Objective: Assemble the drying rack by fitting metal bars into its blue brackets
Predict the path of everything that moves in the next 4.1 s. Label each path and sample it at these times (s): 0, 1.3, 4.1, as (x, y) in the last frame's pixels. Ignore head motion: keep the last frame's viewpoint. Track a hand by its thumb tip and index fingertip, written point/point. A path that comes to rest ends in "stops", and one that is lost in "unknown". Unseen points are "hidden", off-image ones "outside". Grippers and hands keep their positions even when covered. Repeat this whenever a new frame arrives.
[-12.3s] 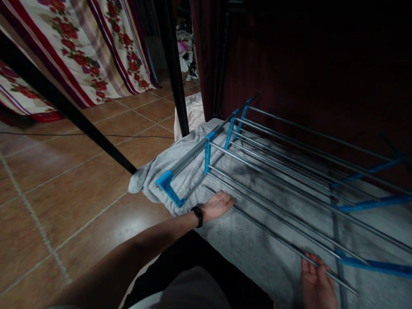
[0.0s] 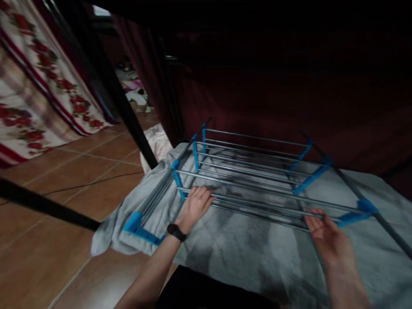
silver metal bar: (252, 215) (240, 215) (235, 211)
left hand: (213, 197)/(212, 196) (194, 194)/(192, 189) unknown
right hand: (321, 214)/(318, 211) (243, 204)/(232, 195) (179, 185)/(181, 184)

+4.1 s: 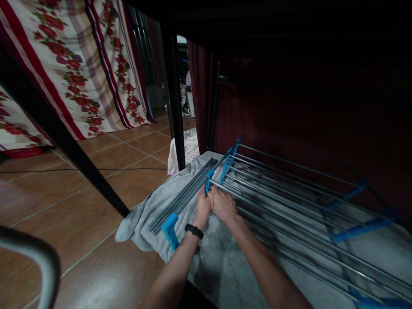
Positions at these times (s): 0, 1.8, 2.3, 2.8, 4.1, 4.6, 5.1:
silver metal bar: (267, 239) (265, 238) (269, 236) (270, 243) (269, 245) (270, 245) (272, 247)
right hand: (211, 193)/(211, 192) (249, 216)/(250, 210) (256, 216)/(258, 215) (272, 260)/(262, 244) (252, 228)/(248, 221) (248, 225)/(248, 226) (248, 225)/(247, 221)

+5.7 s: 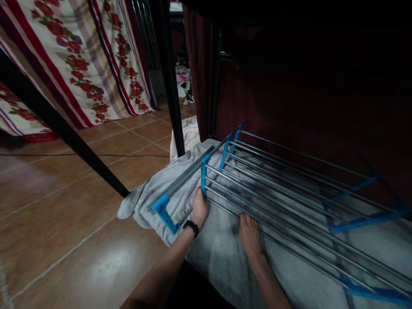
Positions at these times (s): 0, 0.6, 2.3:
silver metal bar: (263, 233) (263, 232) (260, 223)
right hand: (241, 222)/(238, 218) (242, 220)/(238, 213) (351, 308)/(363, 302)

